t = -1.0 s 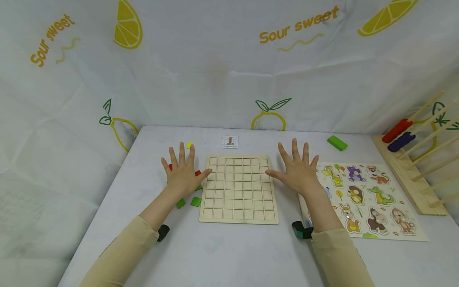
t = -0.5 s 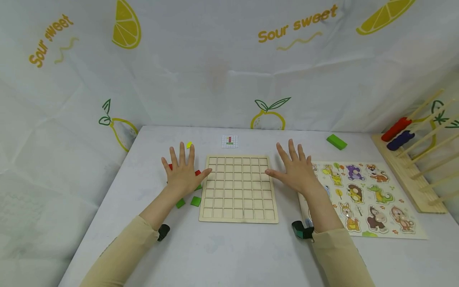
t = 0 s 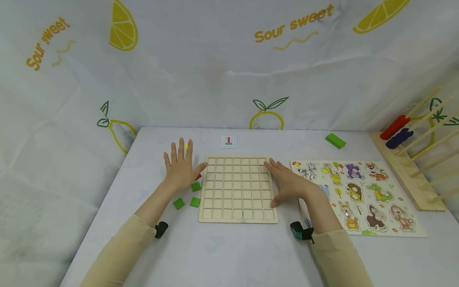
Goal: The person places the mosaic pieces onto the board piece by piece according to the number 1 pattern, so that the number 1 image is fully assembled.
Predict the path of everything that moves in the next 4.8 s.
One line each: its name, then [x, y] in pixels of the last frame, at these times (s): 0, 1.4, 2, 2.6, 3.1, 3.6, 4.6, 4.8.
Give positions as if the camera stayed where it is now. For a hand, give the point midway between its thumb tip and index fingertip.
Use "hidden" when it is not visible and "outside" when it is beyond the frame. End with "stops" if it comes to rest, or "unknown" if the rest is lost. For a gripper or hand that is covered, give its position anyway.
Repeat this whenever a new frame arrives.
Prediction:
yellow mosaic piece: [186, 147] [186, 147] [186, 147] [190, 147] [189, 149] [188, 149] [202, 147] [210, 148]
left hand: [203, 152] [189, 141] [190, 142] [193, 147] [193, 148] [193, 148] [208, 145] [215, 147]

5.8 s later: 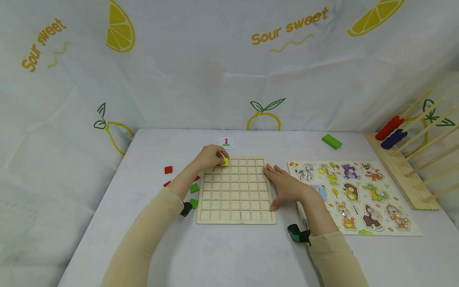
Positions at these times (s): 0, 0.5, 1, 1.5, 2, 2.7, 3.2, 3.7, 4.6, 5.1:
left hand: [232, 160] [233, 165] [233, 166] [234, 167] [234, 169] [231, 168] [215, 158] [183, 156] [173, 168] [173, 170]

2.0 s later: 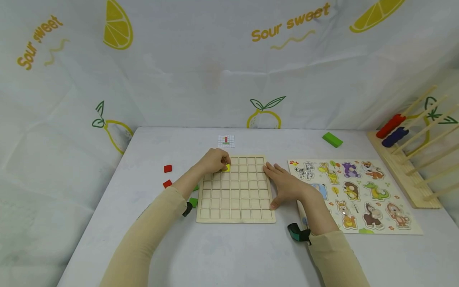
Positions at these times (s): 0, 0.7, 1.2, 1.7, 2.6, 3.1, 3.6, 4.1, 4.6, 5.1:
red square mosaic piece: [168, 168] [168, 168] [168, 168] [168, 168] [168, 168] [168, 168] [169, 168] [177, 163] [200, 156] [224, 157]
left hand: [234, 167] [231, 167] [215, 157] [183, 155] [173, 167] [173, 168] [172, 169] [180, 163] [205, 155] [229, 156]

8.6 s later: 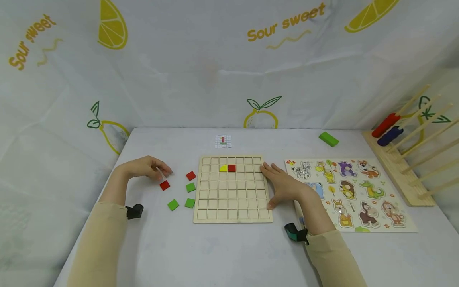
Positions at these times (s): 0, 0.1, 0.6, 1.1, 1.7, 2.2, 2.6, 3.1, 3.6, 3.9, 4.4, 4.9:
red square mosaic piece: [164, 185] [164, 185] [164, 185] [165, 184] [165, 183] [168, 180] [177, 172] [195, 167] [216, 169] [226, 168] [232, 174] [232, 176]
left hand: [171, 177] [169, 180] [169, 187] [169, 187] [169, 185] [173, 181] [183, 173] [201, 168] [221, 169] [231, 168] [237, 172] [238, 174]

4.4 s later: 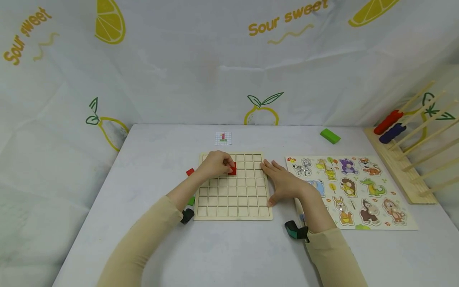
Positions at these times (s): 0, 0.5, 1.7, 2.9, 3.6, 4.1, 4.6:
left hand: [238, 170] [238, 172] [238, 172] [200, 158] [195, 173] stops

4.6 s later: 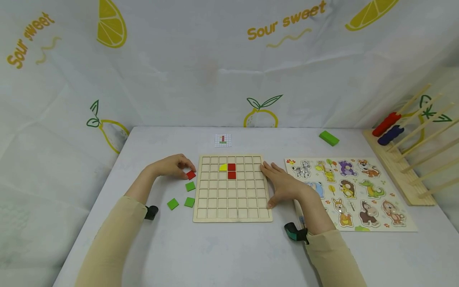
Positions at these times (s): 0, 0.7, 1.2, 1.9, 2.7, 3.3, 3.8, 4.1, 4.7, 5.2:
red square mosaic piece: [191, 175] [190, 174] [189, 173] [192, 170] [218, 169] [232, 181] stops
left hand: [195, 175] [194, 176] [193, 175] [197, 171] [224, 169] [237, 179] [237, 183] [237, 183] [237, 183] [232, 178]

